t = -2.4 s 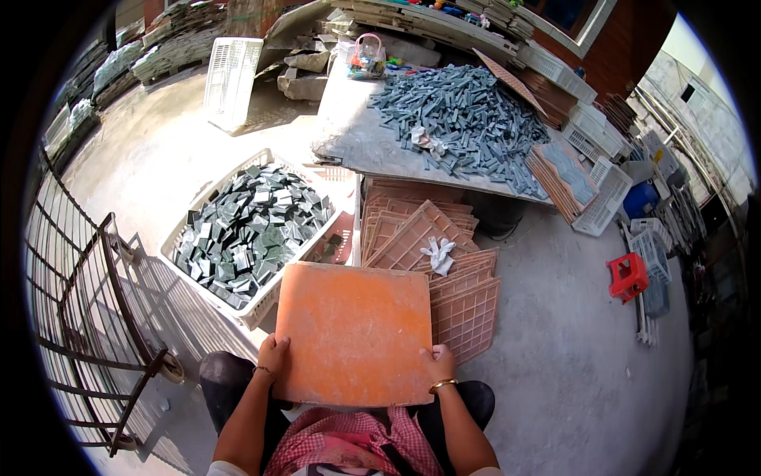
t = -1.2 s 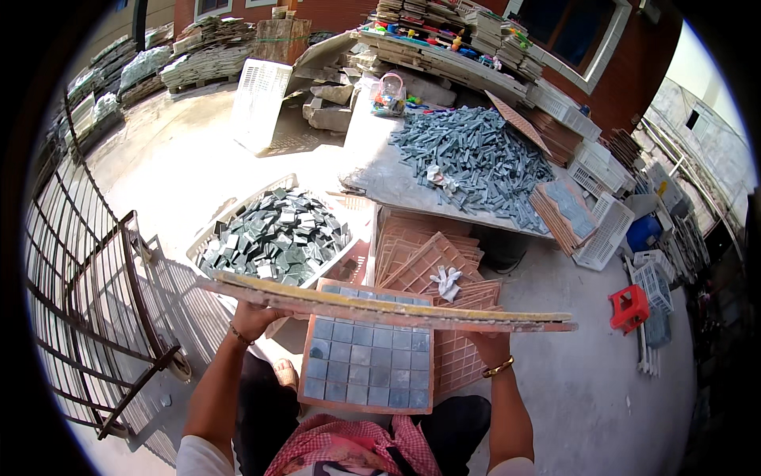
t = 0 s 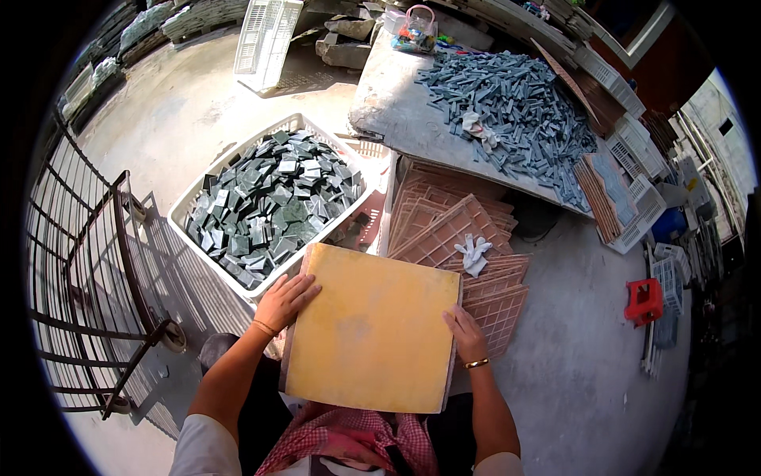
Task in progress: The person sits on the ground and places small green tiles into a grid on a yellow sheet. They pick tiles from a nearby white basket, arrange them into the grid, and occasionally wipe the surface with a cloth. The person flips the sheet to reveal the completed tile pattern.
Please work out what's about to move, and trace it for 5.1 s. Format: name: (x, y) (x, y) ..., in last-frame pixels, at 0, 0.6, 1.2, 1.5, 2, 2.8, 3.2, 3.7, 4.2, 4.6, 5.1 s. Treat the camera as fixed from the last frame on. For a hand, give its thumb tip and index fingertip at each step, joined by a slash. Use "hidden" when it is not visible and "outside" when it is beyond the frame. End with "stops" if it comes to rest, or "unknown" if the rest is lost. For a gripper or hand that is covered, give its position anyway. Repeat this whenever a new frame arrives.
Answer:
yellow grid tray: (371, 328) (370, 329) (378, 328) (406, 280) (344, 316) (255, 380) (252, 381) (251, 380) (254, 383) (252, 386) (247, 383)
dark green square tile: hidden hidden hidden hidden (433, 345) (282, 368) (282, 368) (374, 319) (370, 318) stops
dark green square tile: hidden hidden hidden hidden (371, 391) (270, 399) (265, 399) (261, 398) (263, 399) (252, 403) (258, 409)
dark green square tile: hidden hidden hidden hidden (328, 368) (250, 401) (245, 404) stops
left hand: (301, 303)/(317, 286) (321, 338)/(309, 303) (294, 319)/(299, 304) (294, 276)/(301, 252) (199, 258)/(220, 247) (162, 342)/(175, 339) (159, 352)/(173, 347) (158, 363)/(170, 355) (162, 360)/(174, 356) stops
right hand: (457, 325)/(450, 312) (412, 345)/(427, 315) (458, 347)/(456, 336) (494, 306)/(497, 293) (500, 282)/(509, 282) (297, 379)/(287, 356) (290, 369)/(294, 352) (377, 327)/(382, 319) (355, 328)/(357, 320) (272, 410)/(259, 390) (271, 404)/(265, 385)

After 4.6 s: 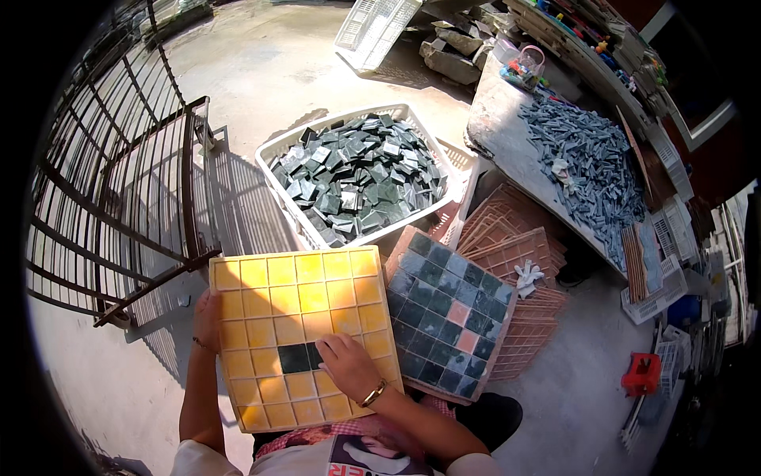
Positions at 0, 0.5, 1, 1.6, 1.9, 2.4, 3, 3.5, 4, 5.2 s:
dark green square tile: (317, 355) (324, 362) (459, 312) stops
dark green square tile: (294, 358) (289, 357) (288, 356) (292, 356) (295, 355) (296, 358) (318, 356) (465, 341) (464, 339) hidden
right hand: (322, 367)/(319, 344) (327, 361)/(330, 341) (455, 322)/(458, 315) (455, 316)/(460, 301) (443, 320)/(447, 304) (303, 366)/(302, 347) (322, 359)/(325, 337) (463, 351)/(467, 340) (456, 348)/(462, 329) unknown

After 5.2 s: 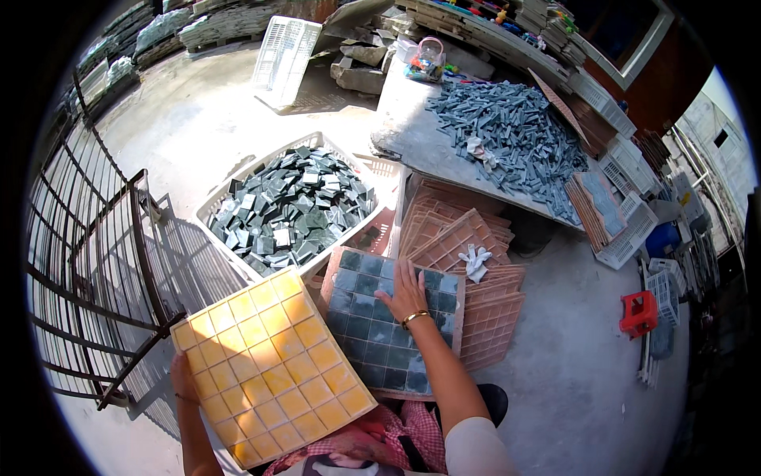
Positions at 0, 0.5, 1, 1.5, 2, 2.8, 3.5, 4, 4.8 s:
yellow grid tray: (269, 367) (271, 369) (271, 371) (261, 368) (258, 364) (388, 317) stops
left hand: (180, 349)/(194, 346) (182, 352)/(195, 348) (182, 358)/(196, 353) (176, 361)/(189, 356) (177, 356)/(189, 353) (318, 308)/(321, 301) (315, 325)/(316, 332) (331, 340)/(312, 316) (327, 288)/(314, 267)

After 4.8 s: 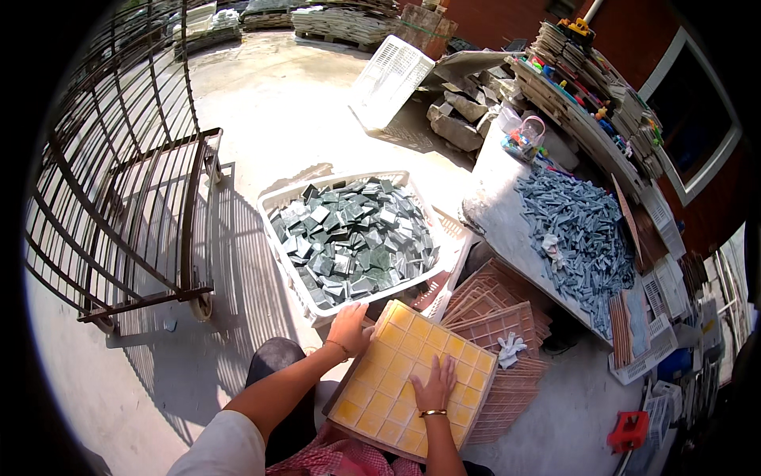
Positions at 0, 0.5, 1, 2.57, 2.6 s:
left hand: (370, 329)/(364, 304) (344, 232)/(336, 206) (346, 237)/(345, 222) (281, 275)/(266, 250) (280, 274)/(266, 250)
right hand: (411, 381)/(437, 361) (403, 384)/(427, 364) (405, 386)/(432, 362) (433, 311)/(441, 293) (433, 303)/(438, 285)

